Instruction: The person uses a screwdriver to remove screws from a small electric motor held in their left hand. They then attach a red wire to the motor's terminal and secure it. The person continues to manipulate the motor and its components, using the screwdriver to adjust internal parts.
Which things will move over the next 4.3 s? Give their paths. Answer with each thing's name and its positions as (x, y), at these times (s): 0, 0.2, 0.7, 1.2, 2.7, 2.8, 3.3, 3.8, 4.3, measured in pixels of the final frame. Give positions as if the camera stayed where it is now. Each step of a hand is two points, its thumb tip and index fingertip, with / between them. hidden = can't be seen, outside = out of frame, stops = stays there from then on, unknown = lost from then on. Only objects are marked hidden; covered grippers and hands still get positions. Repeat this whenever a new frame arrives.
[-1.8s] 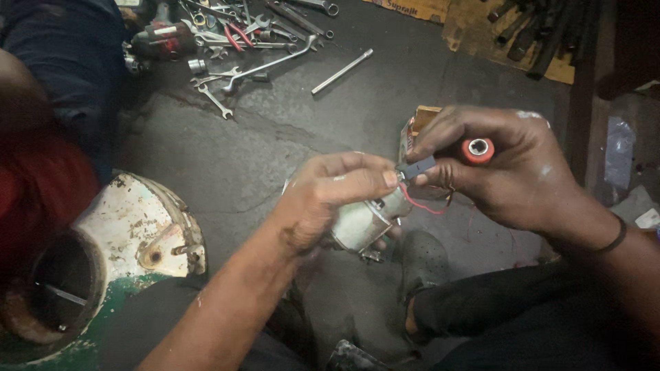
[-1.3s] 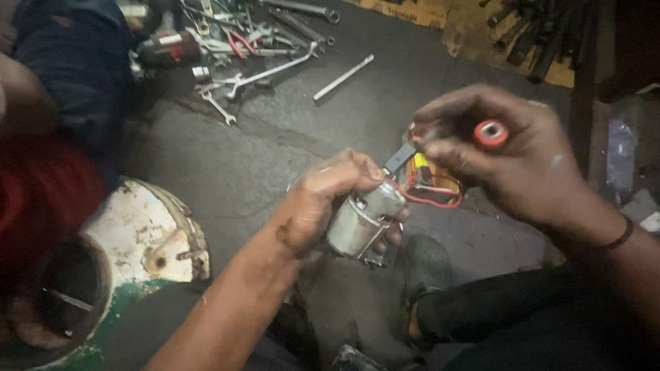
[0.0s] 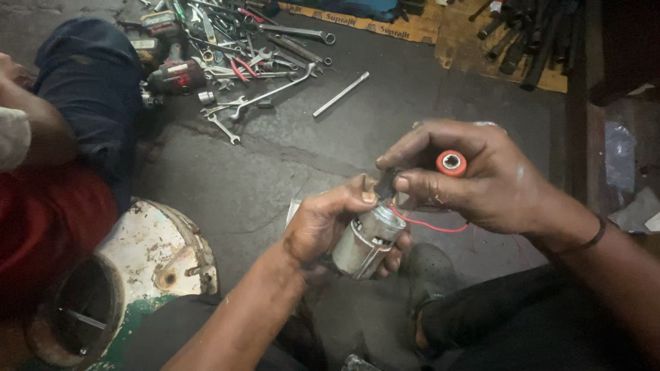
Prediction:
small silver electric motor: (368, 241) (369, 242) (365, 242) (363, 231) (353, 227) stops
red and black handled screwdriver: (451, 164) (451, 165) (443, 176) (464, 154) (459, 162) (456, 163) (459, 155) (457, 159) (455, 164)
grey connector with red wire: (386, 185) (385, 188) (385, 192) (399, 169) (397, 174) stops
left hand: (365, 197)/(395, 196) (369, 199)/(397, 196) (374, 199)/(397, 210) (368, 194)/(383, 177) (381, 198)/(379, 184) (381, 198)/(378, 185) (377, 190)/(374, 184) stops
right hand: (404, 183)/(389, 167) (402, 188)/(390, 172) (398, 194)/(383, 180) (420, 168)/(405, 153) (414, 173)/(402, 160) (412, 175)/(400, 161) (412, 168)/(403, 150) (412, 169)/(403, 153) (410, 174)/(400, 155)

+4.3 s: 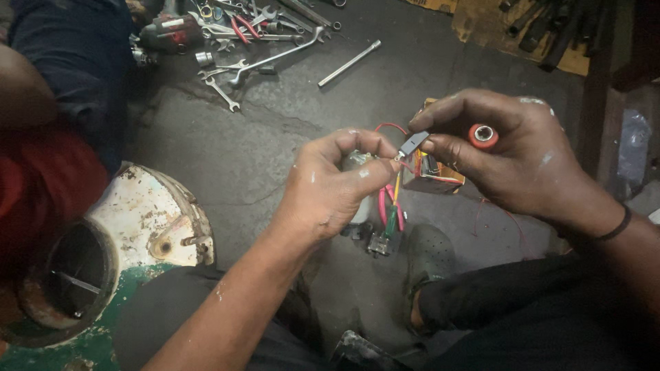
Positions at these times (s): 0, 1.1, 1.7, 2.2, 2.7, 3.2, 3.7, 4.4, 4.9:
small silver electric motor: (361, 201) (358, 169) (356, 169) (356, 171) (358, 170) (359, 169) (360, 174) (364, 181) (369, 190)
red and black handled screwdriver: (482, 138) (470, 182) (465, 200) (460, 205) (458, 210) (458, 209) (457, 212) (455, 215) (470, 211)
grey connector with red wire: (412, 144) (412, 157) (406, 167) (406, 169) (409, 167) (412, 166) (411, 170) (411, 178) (430, 193)
left hand: (392, 164)/(390, 158) (387, 166)/(386, 158) (386, 172)/(379, 156) (390, 168)/(381, 149) (393, 169)/(387, 153) (392, 170)/(389, 153) (393, 173)/(393, 158) (391, 180)/(395, 161) (394, 191)/(401, 171)
right hand: (430, 147)/(420, 125) (429, 149)/(426, 155) (422, 155)/(425, 168) (419, 151)/(416, 166) (422, 153)/(418, 170) (425, 149)/(419, 165) (423, 149)/(415, 170) (418, 157)/(415, 175) (435, 178)/(422, 189)

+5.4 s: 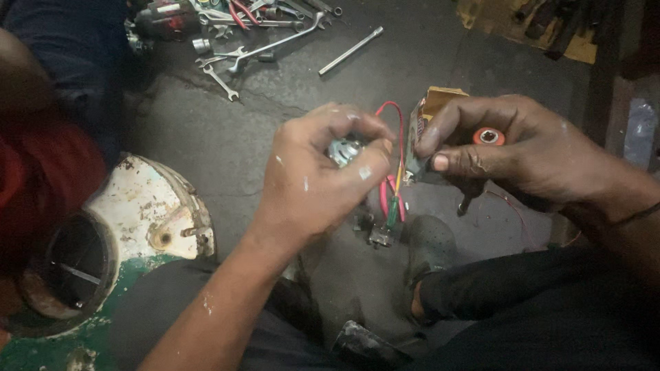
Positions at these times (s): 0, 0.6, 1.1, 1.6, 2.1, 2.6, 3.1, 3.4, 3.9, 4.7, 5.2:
small silver electric motor: (345, 154) (369, 168) (372, 175) (373, 180) (367, 171) (365, 168) (358, 163) (361, 165) (360, 169) (357, 160) (366, 160)
red and black handled screwdriver: (486, 141) (488, 132) (485, 138) (483, 141) (489, 137) (488, 134) (481, 134) (479, 134) (454, 139) (446, 137) (474, 140)
grey connector with red wire: (415, 165) (417, 152) (414, 157) (410, 160) (410, 152) (408, 141) (406, 142) (405, 140) (389, 146) (392, 140) (410, 151)
left hand: (380, 155)/(383, 144) (398, 170)/(400, 147) (396, 177)/(392, 155) (394, 179)/(386, 161) (391, 164)/(382, 150) (391, 161)/(384, 141) (386, 152)/(388, 132) (388, 154)/(387, 134) (378, 168)/(367, 148) (380, 159)/(368, 145) (396, 161)/(382, 150)
right hand: (440, 160)/(429, 159) (440, 150)/(430, 147) (435, 154)/(423, 147) (432, 158)/(423, 153) (435, 155)/(427, 155) (438, 150)/(431, 150) (428, 157)/(422, 153) (425, 152)/(421, 148) (412, 151)/(401, 141) (403, 151)/(387, 134) (423, 156)/(408, 138)

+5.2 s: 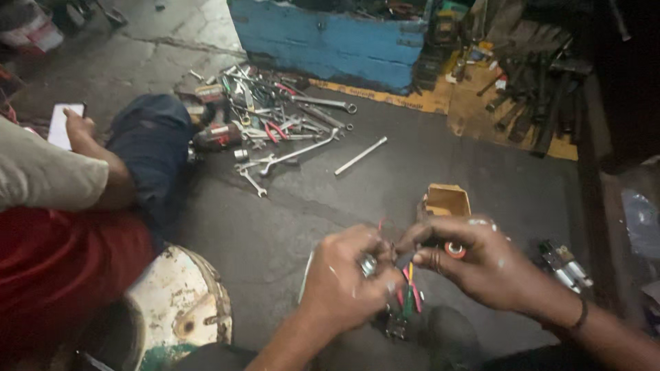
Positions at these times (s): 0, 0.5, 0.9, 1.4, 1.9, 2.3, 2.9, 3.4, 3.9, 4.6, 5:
small silver electric motor: (368, 267) (361, 264) (362, 265) (357, 300) (356, 305) (341, 283) (321, 255) (318, 243) stops
red and black handled screwdriver: (455, 250) (464, 240) (461, 243) (457, 246) (455, 248) (454, 243) (453, 240) (437, 275) (468, 232) (439, 229) (427, 239)
grey connector with red wire: (404, 259) (411, 245) (408, 245) (405, 248) (404, 247) (404, 239) (383, 234) (369, 230) hidden hidden hidden
left hand: (393, 268)/(381, 258) (388, 260)/(388, 249) (392, 264)/(386, 252) (385, 265)/(387, 255) (382, 261)/(388, 256) (344, 229)/(346, 235) (309, 219)/(315, 223) (294, 218)/(320, 222) (289, 216)/(314, 221) (288, 217)/(308, 221) (288, 219)/(307, 222)
right hand: (416, 262)/(403, 247) (422, 248)/(413, 234) (419, 248)/(411, 236) (418, 249)/(411, 237) (416, 250)/(412, 236) (416, 248)/(414, 232) (416, 250)/(426, 248) (414, 273)/(414, 268) (456, 224)/(455, 227) (526, 197)/(498, 211) (494, 225)/(476, 219)

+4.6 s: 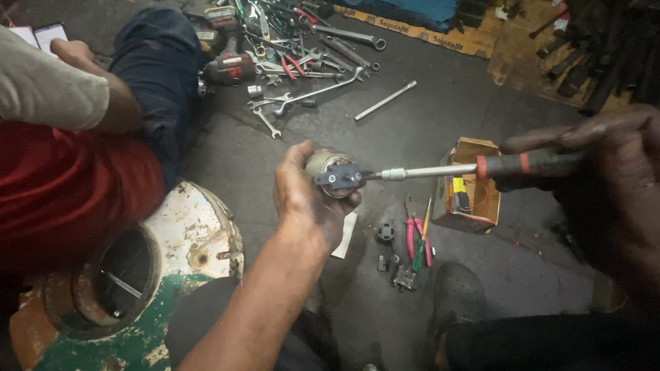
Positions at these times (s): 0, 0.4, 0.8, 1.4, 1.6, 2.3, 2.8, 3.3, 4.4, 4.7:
small silver electric motor: (332, 172) (333, 172) (326, 171) (327, 177) (326, 178) (312, 173) (315, 176) (312, 170) (310, 160) (313, 160)
red and black handled screwdriver: (483, 167) (474, 172) (457, 187) (445, 193) (445, 195) (428, 215) (427, 218) (432, 209) (427, 221) (428, 220)
left hand: (304, 145)/(327, 151) (304, 146)/(326, 152) (298, 143)/(314, 150) (302, 143)/(312, 153) (301, 144)/(308, 154) (294, 138)/(292, 135) (292, 141)/(291, 134) (296, 128)/(304, 136) (287, 123)/(296, 131) (290, 122)/(299, 131)
right hand: (612, 128)/(566, 146) (574, 155)/(546, 148) (521, 211)/(505, 193) (488, 225)/(485, 189) (485, 206)/(475, 191) (459, 226)/(437, 217) (450, 232)/(444, 220) (461, 244)/(451, 205) (462, 263)/(442, 211) (464, 260)/(445, 210)

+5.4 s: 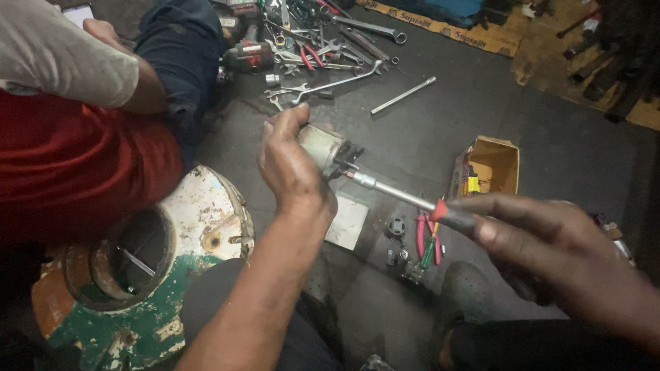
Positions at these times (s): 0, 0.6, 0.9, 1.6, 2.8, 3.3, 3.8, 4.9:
small silver electric motor: (325, 149) (327, 153) (326, 153) (321, 148) (318, 146) (323, 149) (322, 154) (342, 148)
red and black handled screwdriver: (439, 211) (433, 218) (431, 220) (425, 219) (453, 220) (434, 225) (423, 233) (512, 174)
left hand: (299, 111)/(300, 112) (299, 116)/(296, 120) (297, 117)/(295, 118) (292, 115)/(308, 123) (289, 106)/(305, 115) (296, 109)/(315, 115) (293, 113)/(309, 120) (314, 123)/(328, 124)
right hand: (476, 234)/(461, 214) (482, 219)/(452, 243) (477, 225)/(443, 233) (451, 251)/(435, 211) (472, 240)/(477, 209) (441, 254)/(441, 224) (443, 260)/(438, 233) (496, 205)/(503, 188)

